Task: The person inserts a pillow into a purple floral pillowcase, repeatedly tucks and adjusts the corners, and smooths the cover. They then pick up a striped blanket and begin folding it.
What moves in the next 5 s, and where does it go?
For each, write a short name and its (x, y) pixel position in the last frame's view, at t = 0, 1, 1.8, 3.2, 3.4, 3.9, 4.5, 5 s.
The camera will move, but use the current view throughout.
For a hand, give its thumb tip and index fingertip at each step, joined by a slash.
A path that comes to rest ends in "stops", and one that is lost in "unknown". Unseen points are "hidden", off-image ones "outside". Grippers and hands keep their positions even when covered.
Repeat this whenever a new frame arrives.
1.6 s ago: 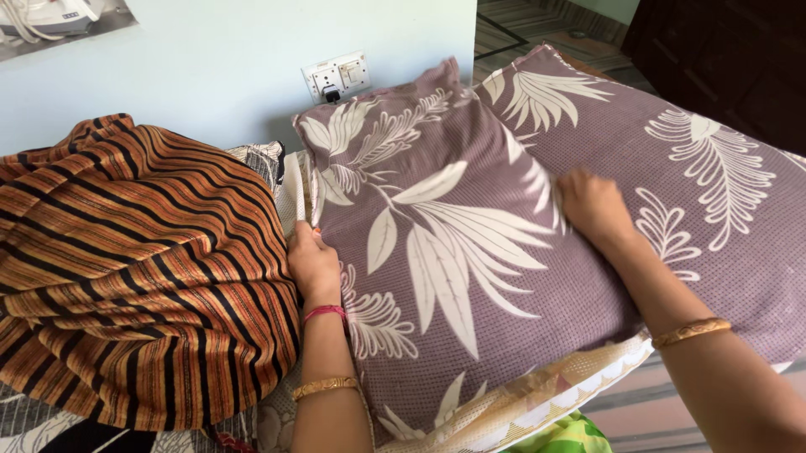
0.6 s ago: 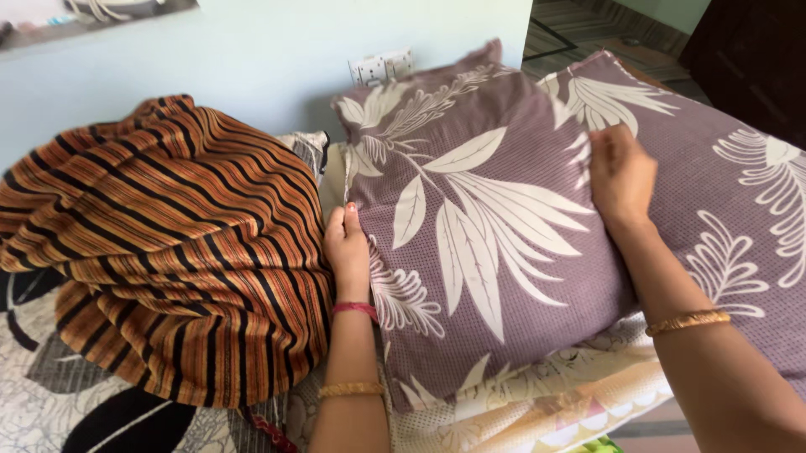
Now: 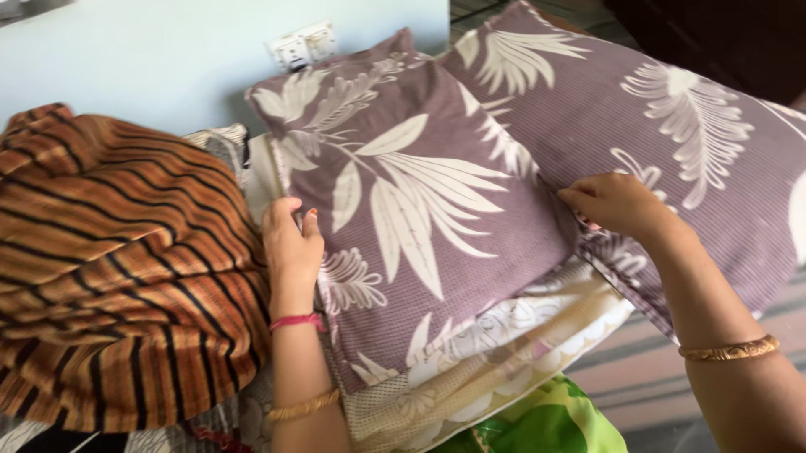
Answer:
pillow in purple floral pillowcase: (409, 208) (419, 196) (407, 183) (414, 201) (418, 199) (410, 191) (439, 166) (483, 161)
left hand: (311, 210)/(296, 201) (537, 252)/(514, 206) (479, 277)/(461, 227) (350, 311)/(326, 297) (345, 308)/(329, 290) (306, 266)/(296, 244) (382, 153)/(354, 80) (341, 159)/(334, 163)
right hand: (564, 194)/(568, 198) (617, 226)/(628, 228) (502, 222)/(504, 197) (431, 376)/(422, 360) (440, 355)/(419, 343) (450, 292)/(445, 284) (418, 113)/(409, 101) (542, 240)/(565, 211)

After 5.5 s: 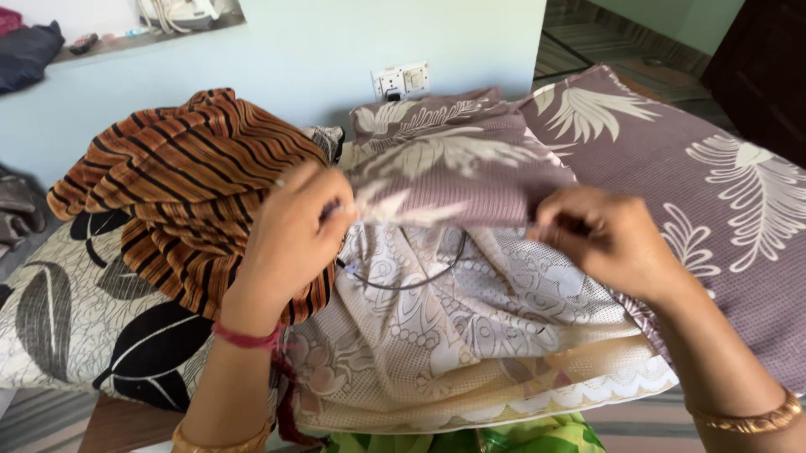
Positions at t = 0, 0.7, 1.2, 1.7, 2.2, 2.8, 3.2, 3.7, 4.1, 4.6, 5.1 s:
pillow in purple floral pillowcase: (456, 170) (442, 204) (439, 199) (436, 190) (494, 121) (508, 80) (505, 87) (498, 90) (513, 55) outside (456, 100)
left hand: (352, 208)/(339, 211) (451, 304)/(439, 263) (421, 223)/(404, 200) (400, 219)/(382, 201) (345, 107)/(352, 111) (333, 5)/outside outside outside outside outside (211, 69)/(274, 65)
right hand: (543, 238)/(541, 231) (460, 282)/(451, 260) (468, 168)/(494, 147) (487, 141)/(494, 147) (597, 123)/(606, 71) (682, 66)/(689, 13) outside outside outside outside (580, 134)/(560, 112)

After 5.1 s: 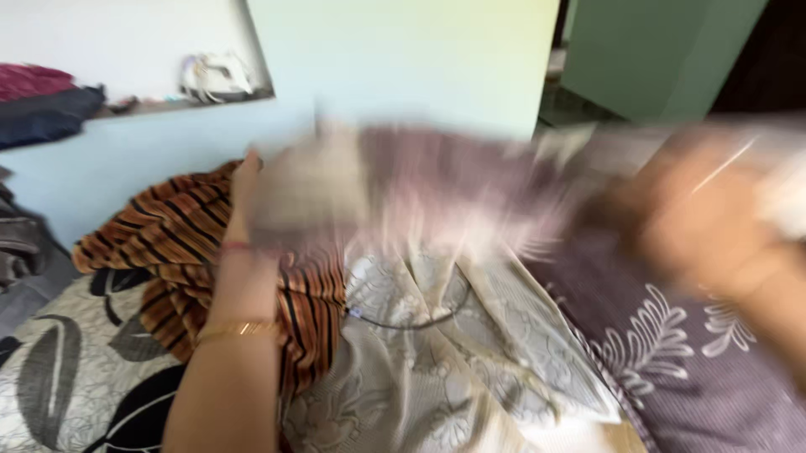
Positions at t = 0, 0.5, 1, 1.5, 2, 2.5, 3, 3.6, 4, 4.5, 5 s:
pillow in purple floral pillowcase: (491, 189) (590, 312) (599, 322) (583, 313) (591, 319) (586, 331) (615, 330) (562, 317) (541, 319) (540, 313) (566, 310)
left hand: (259, 141)/(316, 138) (416, 238)/(410, 241) (437, 286)/(412, 272) (425, 292)/(414, 293) (430, 324)/(411, 303) (390, 320)/(380, 310) (432, 373)/(411, 335) (412, 427)/(387, 423) (412, 417)/(412, 398) (414, 313)/(385, 287) (404, 237)/(394, 227)
right hand: (617, 234)/(599, 214) (508, 372)/(513, 360) (541, 292)/(557, 281) (534, 315)/(551, 322) (531, 367)/(534, 350) (576, 440)/(569, 393) outside/(553, 432) (497, 434)/(490, 425) (433, 329)/(399, 326) (450, 297)/(438, 284) (441, 291)/(425, 267)

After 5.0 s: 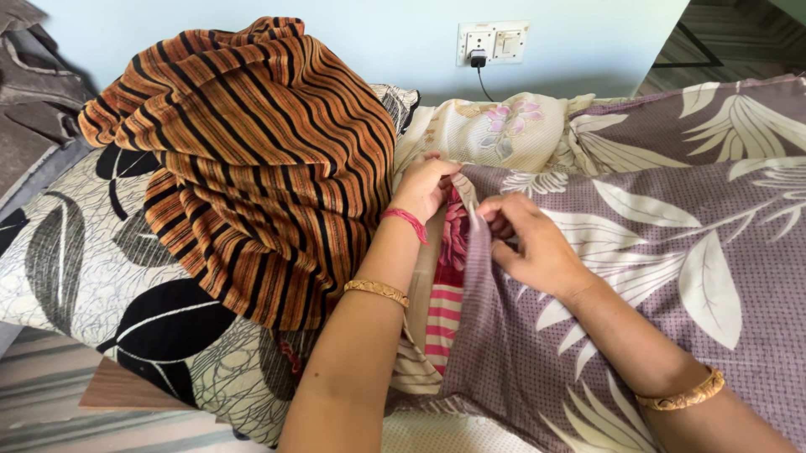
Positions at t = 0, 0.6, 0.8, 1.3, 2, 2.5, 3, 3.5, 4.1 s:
pillow in purple floral pillowcase: (655, 296) (656, 293) (648, 292) (646, 286) (628, 269) (639, 273) (641, 284) (645, 284) (655, 290)
left hand: (455, 164)/(445, 149) (407, 203)/(406, 189) (395, 213)/(393, 196) (395, 206)/(392, 195) (387, 195)/(384, 191) (403, 197)/(406, 191) (440, 231)/(435, 207) (457, 253)/(452, 245) (461, 339)/(424, 315)
right hand: (497, 244)/(481, 212) (489, 247)/(481, 233) (485, 247)/(476, 234) (440, 217)/(422, 199) (428, 229)/(413, 210) (437, 202)/(434, 180) (470, 199)/(478, 191) (442, 209)/(434, 207) (465, 260)/(433, 259)

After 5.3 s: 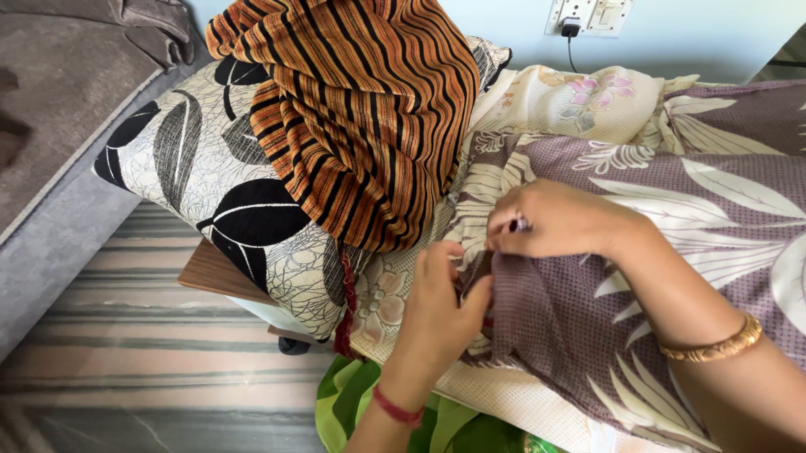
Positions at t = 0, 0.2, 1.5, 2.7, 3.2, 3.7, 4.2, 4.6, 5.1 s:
pillow in purple floral pillowcase: (712, 283) (708, 283) (711, 277) (728, 285) (696, 287) (707, 289) (708, 294) (701, 283) (705, 285)
left hand: (477, 283)/(456, 253) (465, 266)/(449, 256) (414, 222)/(410, 221) (502, 318)/(508, 307) (495, 328)/(507, 313) (515, 407)/(490, 394) (501, 363)/(470, 368) (512, 366)/(479, 368) (512, 232)/(486, 221)
right hand: (500, 248)/(491, 243) (496, 268)/(480, 252) (491, 287)/(475, 265) (557, 328)/(537, 307) (515, 394)/(533, 392) (508, 331)/(508, 323) (512, 166)/(532, 164) (523, 153)/(536, 157) (547, 147)/(549, 145)

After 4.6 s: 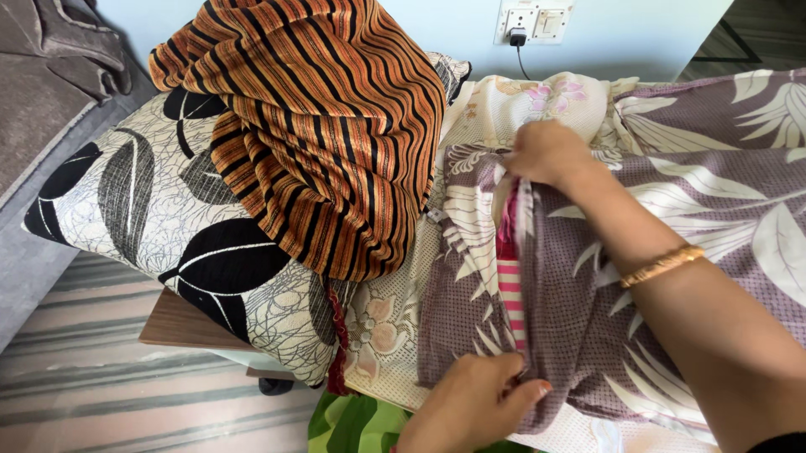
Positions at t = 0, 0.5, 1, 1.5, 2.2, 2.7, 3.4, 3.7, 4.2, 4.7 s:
pillow in purple floral pillowcase: (712, 277) (713, 277) (712, 281) (709, 281) (709, 279) (710, 284) (718, 283) (725, 291) (714, 303) (751, 314)
left hand: (543, 388)/(507, 394) (522, 249)/(494, 240) (521, 175)/(509, 172) (495, 198)/(481, 190) (509, 188)/(506, 191) (509, 196)/(509, 184) (568, 302)/(542, 251) (559, 315)/(534, 265) (549, 320)/(528, 270) (545, 327)/(525, 278)
right hand: (511, 162)/(523, 165) (532, 154)/(533, 152) (528, 148)/(530, 135) (523, 151)/(525, 144) (523, 148)/(523, 142) (518, 153)/(518, 145) (517, 168)/(515, 148) (494, 181)/(500, 159) (600, 173)/(615, 149) (710, 180)/(738, 148)

